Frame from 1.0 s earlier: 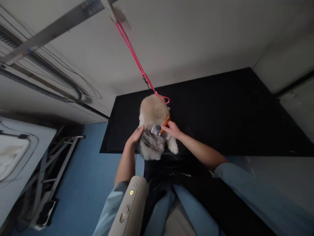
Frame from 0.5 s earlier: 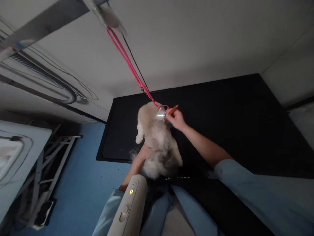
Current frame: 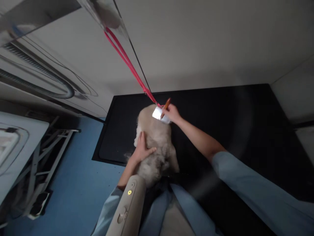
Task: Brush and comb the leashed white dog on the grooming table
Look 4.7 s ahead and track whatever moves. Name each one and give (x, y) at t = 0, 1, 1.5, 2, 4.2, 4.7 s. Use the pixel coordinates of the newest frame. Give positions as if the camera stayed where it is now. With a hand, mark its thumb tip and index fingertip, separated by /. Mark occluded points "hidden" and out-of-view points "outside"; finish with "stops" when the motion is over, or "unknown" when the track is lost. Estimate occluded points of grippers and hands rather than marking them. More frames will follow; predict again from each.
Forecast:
small fluffy white dog: (155, 141) (157, 140) (156, 139) (147, 136) (154, 145) (156, 145)
slicker brush with orange handle: (162, 112) (148, 122) (142, 106) (153, 118) (184, 165) (178, 160)
left hand: (156, 147)/(146, 132) (161, 144)/(162, 143) (169, 161)/(173, 148) (150, 149)/(143, 136) (160, 171)/(161, 169) unknown
right hand: (160, 114)/(161, 114) (145, 114)/(146, 112) (140, 118)/(141, 117) (152, 119)/(155, 117) (187, 161)/(189, 159) (182, 157)/(183, 154)

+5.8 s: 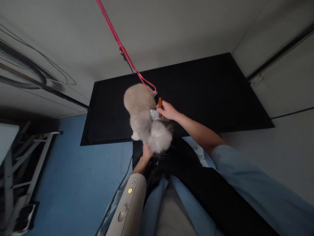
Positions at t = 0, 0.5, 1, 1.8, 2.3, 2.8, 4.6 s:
slicker brush with orange handle: (158, 111) (151, 125) (157, 110) (175, 131) (211, 130) (174, 132) (169, 134)
right hand: (157, 113)/(156, 111) (149, 116)/(149, 115) (156, 111)/(157, 110) (182, 129)/(182, 128) (202, 130)/(203, 129) (186, 126)/(187, 126) (174, 127)/(174, 126)

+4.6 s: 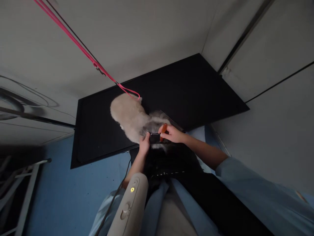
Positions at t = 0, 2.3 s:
slicker brush with orange handle: (159, 136) (159, 114)
left hand: (149, 131)/(150, 133) (157, 137)/(152, 136)
right hand: (162, 128)/(162, 127) (154, 114)/(156, 113)

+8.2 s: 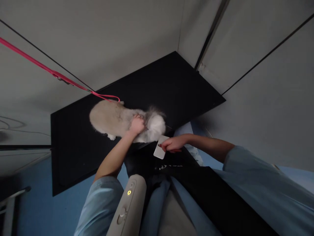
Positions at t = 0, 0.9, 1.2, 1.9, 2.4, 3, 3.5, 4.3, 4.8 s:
slicker brush with orange handle: (162, 147) (160, 145) (161, 145) (160, 117) (156, 121) (156, 115) (153, 126) (161, 109) (152, 117)
right hand: (166, 145)/(162, 146) (165, 145)/(162, 147) (162, 149)/(162, 151) (161, 117)/(162, 118) (159, 114)/(162, 115) (158, 114)/(159, 113) (155, 118)/(157, 117) (160, 110)/(162, 110) (152, 114)/(155, 115)

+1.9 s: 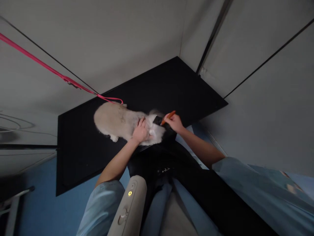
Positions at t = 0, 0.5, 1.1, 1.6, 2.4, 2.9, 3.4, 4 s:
slicker brush with orange handle: (162, 120) (159, 124) (159, 118) (156, 129) (164, 113) (156, 120) (150, 135) (146, 136)
left hand: (152, 135)/(150, 123) (149, 133)/(148, 134) (151, 133)/(146, 127) (152, 135)/(146, 127) (151, 134)/(146, 129) (147, 142)/(144, 134) (142, 145)/(140, 140) (144, 145)/(138, 137)
right hand: (164, 120)/(165, 121) (162, 117)/(165, 118) (161, 117)/(162, 116) (158, 121)/(159, 120) (163, 113)/(165, 113) (155, 117)/(158, 118) (150, 128)/(151, 125) (146, 126)/(148, 123)

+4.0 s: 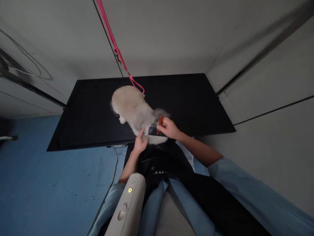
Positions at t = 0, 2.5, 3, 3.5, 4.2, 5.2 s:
small fluffy white dog: (136, 111) (134, 104) (125, 96) (120, 98) (135, 94) (138, 95)
slicker brush with orange handle: (157, 128) (179, 115) (188, 106) stops
metal grooming comb: hidden (170, 122) (165, 112) (124, 83) (146, 80) (144, 107)
left hand: (149, 136)/(145, 127) (129, 105)/(132, 104) (117, 88)/(114, 89) (116, 91)/(116, 91) (133, 69)/(122, 69) (128, 54)/(131, 63)
right hand: (161, 119)/(163, 118) (174, 112)/(177, 109) (167, 116)/(168, 113) (115, 83)/(121, 86) (139, 76)/(143, 84) (157, 103)/(152, 105)

